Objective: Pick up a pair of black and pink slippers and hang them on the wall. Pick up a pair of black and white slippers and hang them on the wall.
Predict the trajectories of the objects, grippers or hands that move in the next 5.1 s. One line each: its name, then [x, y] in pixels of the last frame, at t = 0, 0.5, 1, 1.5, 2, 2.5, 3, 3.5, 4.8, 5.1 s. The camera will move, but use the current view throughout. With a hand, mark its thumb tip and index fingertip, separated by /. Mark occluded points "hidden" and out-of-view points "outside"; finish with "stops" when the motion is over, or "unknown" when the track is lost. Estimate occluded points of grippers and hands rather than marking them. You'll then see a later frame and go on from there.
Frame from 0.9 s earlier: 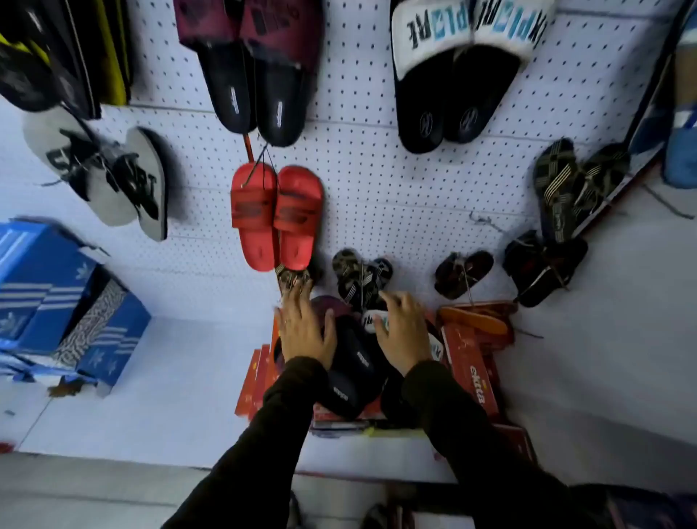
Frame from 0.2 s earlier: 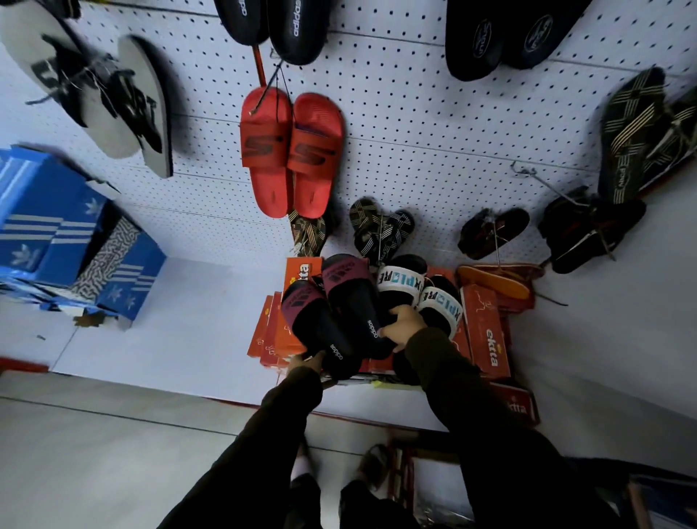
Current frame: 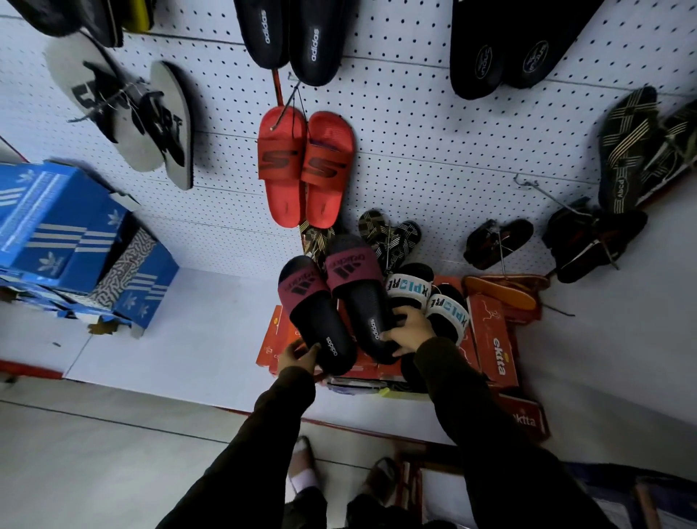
black and pink slipper pair: [339, 303] [308, 185] outside outside outside stops
black and white slipper pair: [427, 319] [427, 319] [427, 319] [427, 319] [427, 319] [427, 319] [429, 319] [433, 305] outside outside
left hand: [320, 347]/[309, 343] [271, 246]/[258, 227] [185, 63]/[157, 27] [192, 19]/outside [235, 101]/[221, 84] [351, 274]/[350, 264] [391, 322]/[378, 317] [387, 321]/[375, 311] outside [487, 52]/[467, 34]
right hand: [380, 339]/[389, 314] [354, 253]/[369, 224] [325, 92]/[354, 46] [314, 56]/[343, 22] [333, 130]/[354, 108] [421, 293]/[442, 283] [430, 367]/[437, 352] [445, 354]/[450, 341] [644, 58]/[678, 11] [584, 97]/[610, 66]

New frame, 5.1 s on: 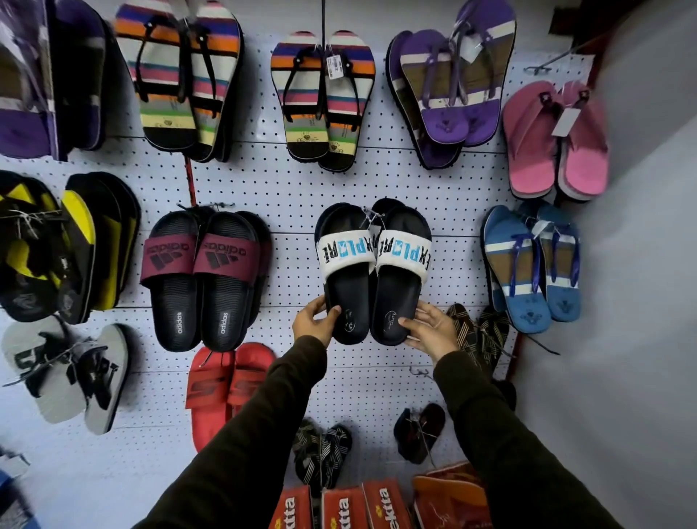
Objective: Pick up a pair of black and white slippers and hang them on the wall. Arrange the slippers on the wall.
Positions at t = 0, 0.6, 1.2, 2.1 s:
black and pink slipper pair: [200, 279] [200, 279] [200, 279] [218, 276]
black and white slipper pair: [375, 274] [369, 263] [361, 261] [354, 263]
left hand: [338, 308]/[328, 298] [363, 279]/[353, 245] [291, 274]/[279, 240] [197, 286]/[189, 254]
right hand: [401, 323]/[410, 305] [384, 278]/[397, 246] [328, 275]/[341, 247] [214, 292]/[216, 259]

